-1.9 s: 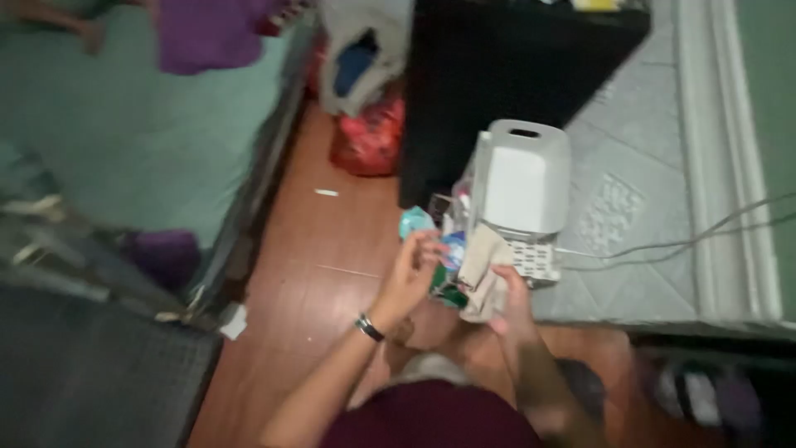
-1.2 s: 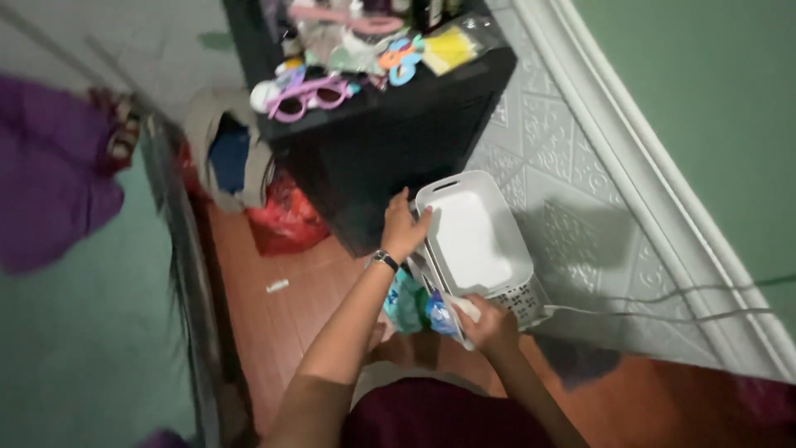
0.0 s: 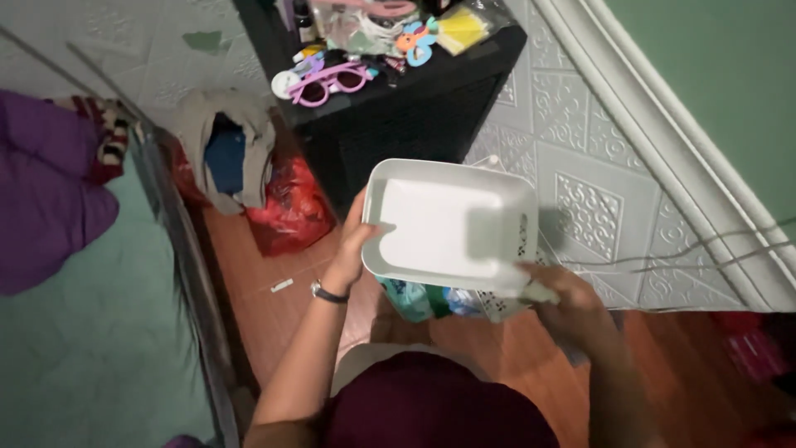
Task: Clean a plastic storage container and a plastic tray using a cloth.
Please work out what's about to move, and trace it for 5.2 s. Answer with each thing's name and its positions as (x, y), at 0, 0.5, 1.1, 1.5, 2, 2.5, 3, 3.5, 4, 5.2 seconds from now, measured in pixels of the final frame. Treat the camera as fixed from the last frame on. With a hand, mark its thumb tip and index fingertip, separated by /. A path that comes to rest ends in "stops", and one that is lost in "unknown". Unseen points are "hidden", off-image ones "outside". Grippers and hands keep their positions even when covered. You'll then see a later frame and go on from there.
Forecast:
white plastic storage container: (450, 227) (472, 269) (578, 418) outside outside outside outside hidden hidden outside
beige cleaning cloth: (529, 286) (489, 247) (525, 352) outside outside outside outside hidden hidden outside
left hand: (373, 225)/(376, 182) (424, 292)/(399, 222) (506, 372)/(552, 312) outside outside outside outside unknown
right hand: (528, 297)/(521, 269) (522, 226)/(494, 222) (531, 351)/(529, 326) outside outside outside outside unknown

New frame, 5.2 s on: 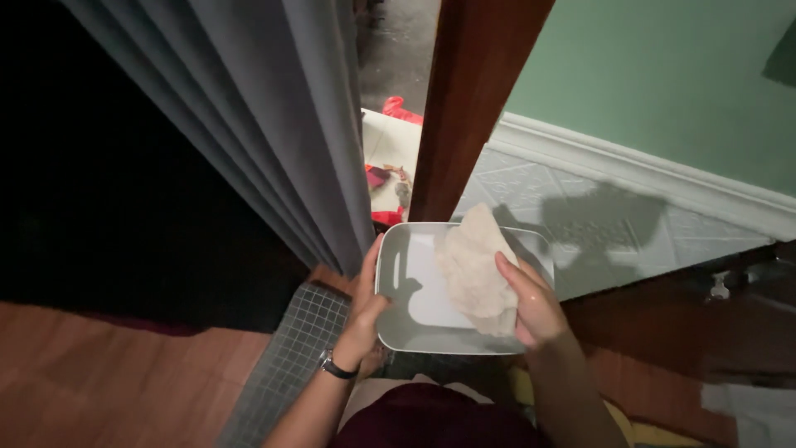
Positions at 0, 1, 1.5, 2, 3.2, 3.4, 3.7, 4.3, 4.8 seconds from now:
white plastic storage container: (460, 289) (481, 268) (482, 266) (441, 247) (325, 297) (291, 361) (272, 377) outside outside
beige cleaning cloth: (476, 269) (489, 244) (483, 252) (459, 245) (344, 333) (320, 307) (279, 375) outside outside
left hand: (388, 296)/(382, 236) (414, 279)/(405, 221) (412, 276)/(395, 221) (377, 274)/(346, 223) (309, 366)/(236, 357) (295, 433)/outside (293, 438)/outside outside outside
right hand: (502, 257)/(476, 245) (512, 228)/(484, 220) (506, 235)/(481, 232) (480, 224)/(455, 225) (345, 318)/(332, 321) (315, 293)/(309, 301) (252, 380)/(246, 387) outside outside

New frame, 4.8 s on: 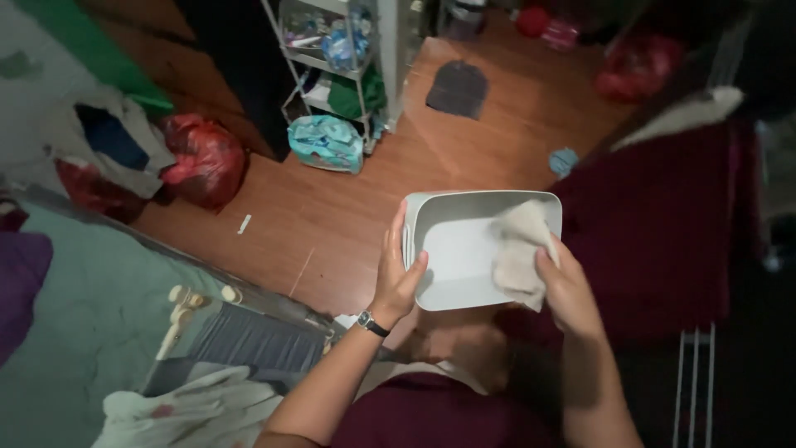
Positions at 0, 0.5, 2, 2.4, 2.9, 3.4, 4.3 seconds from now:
white plastic storage container: (481, 249) (437, 179) outside outside outside outside outside
beige cleaning cloth: (522, 253) (403, 196) outside outside outside outside outside
left hand: (427, 253)/(401, 205) (382, 191)/(353, 152) outside outside outside outside outside
right hand: (531, 251)/(518, 232) (418, 228)/(396, 204) (304, 9)/outside outside outside outside outside

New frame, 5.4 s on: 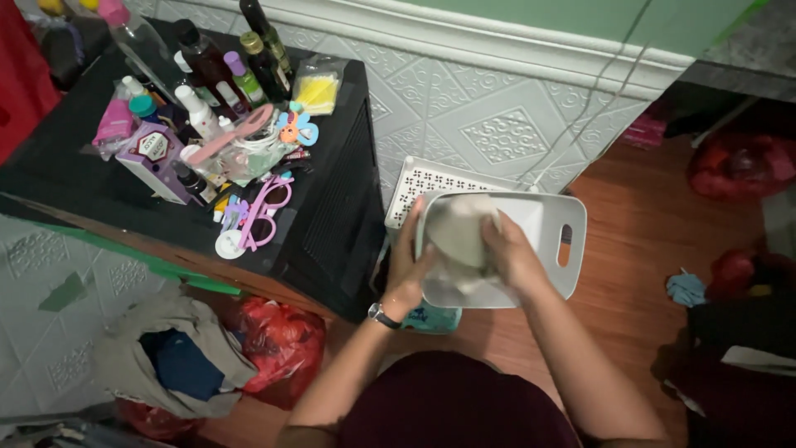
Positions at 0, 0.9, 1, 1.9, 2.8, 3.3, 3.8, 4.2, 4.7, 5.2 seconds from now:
white plastic storage container: (501, 248) (485, 239) (485, 236) (494, 234) (462, 228) (471, 213) (461, 196) (447, 180) (484, 242) (466, 265)
beige cleaning cloth: (460, 239) (536, 232) (522, 240) (442, 280) (510, 245) (484, 209) (490, 153) (533, 236) (558, 165) (511, 184)
left hand: (437, 246)/(418, 199) (428, 255)/(414, 186) (428, 254)/(411, 184) (430, 250)/(415, 186) (472, 286)/(461, 290) (448, 247)/(452, 239) (452, 237)/(452, 251) (391, 202)/(425, 185) (409, 233)/(443, 240) (430, 268)/(442, 275)
right hand: (480, 227)/(467, 225) (516, 250)/(509, 220) (506, 262)/(502, 238) (454, 290)/(441, 269) (526, 252)/(510, 241) (456, 247)/(454, 207) (462, 190)/(462, 153) (492, 271)/(509, 235) (586, 189)/(548, 180) (535, 214)/(506, 182)

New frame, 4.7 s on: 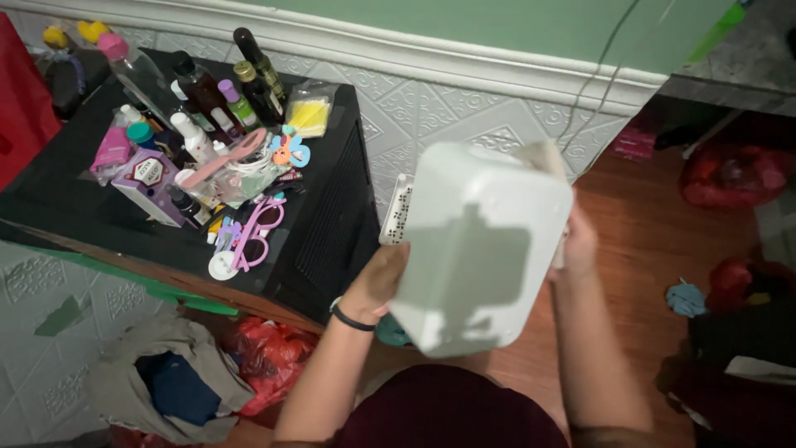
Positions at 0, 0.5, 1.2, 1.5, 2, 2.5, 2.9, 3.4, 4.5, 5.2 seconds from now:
white plastic storage container: (479, 246) (462, 269) (444, 220) (419, 211) (433, 212) (429, 215) (434, 210) stops
beige cleaning cloth: (547, 168) (500, 187) (474, 193) (512, 283) (541, 285) (531, 274) (532, 261) (516, 305) (524, 272) (533, 288)
left hand: (405, 240)/(438, 246) (427, 273)/(440, 281) (408, 238)/(416, 244) (434, 235)/(427, 245) (465, 238)/(467, 244) (469, 236)/(470, 238) (484, 226)/(468, 222) (511, 253)/(511, 251) (498, 272)/(497, 244) (487, 278)/(471, 228)
right hand: (576, 190)/(539, 183) (525, 214)/(496, 185) (469, 251)/(467, 208) (550, 264)/(523, 264) (593, 266)/(555, 255) (578, 258)/(542, 243) (580, 246)/(543, 229) (527, 285)/(513, 260) (556, 274)/(580, 213) (587, 266)/(587, 248)

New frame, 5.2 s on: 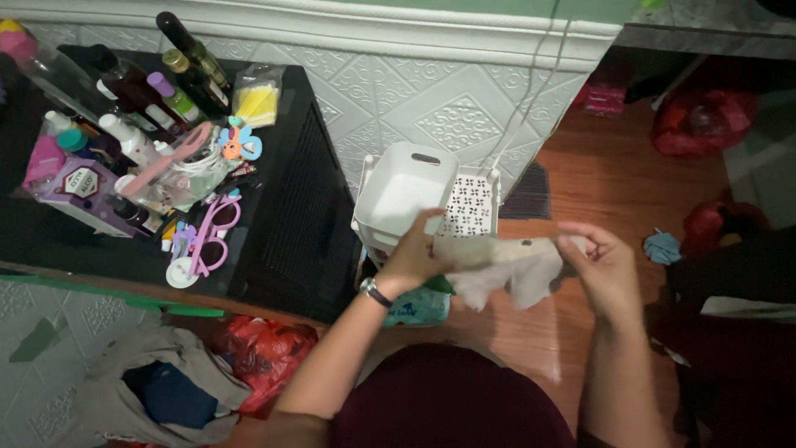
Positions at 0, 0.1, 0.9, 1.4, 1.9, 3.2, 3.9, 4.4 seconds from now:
white plastic storage container: (405, 194) (405, 194) (405, 194) (405, 194) (404, 194) (425, 162) (428, 170) (448, 223)
beige cleaning cloth: (507, 268) (509, 259) (511, 243) (505, 258) (503, 244) (432, 187) (537, 214) (527, 166)
left hand: (460, 261)/(442, 210) (462, 280)/(454, 227) (486, 219)/(471, 224) (477, 196)/(477, 197) (437, 219)/(436, 217) (429, 223)/(424, 219) (361, 202)/(393, 177) (373, 223)/(405, 218)
right hand: (560, 241)/(560, 222) (558, 254)/(557, 231) (553, 217)/(546, 228) (521, 243)/(505, 232) (530, 240)/(513, 221) (434, 223)/(444, 184) (504, 241)/(494, 208) (524, 189)/(485, 176)

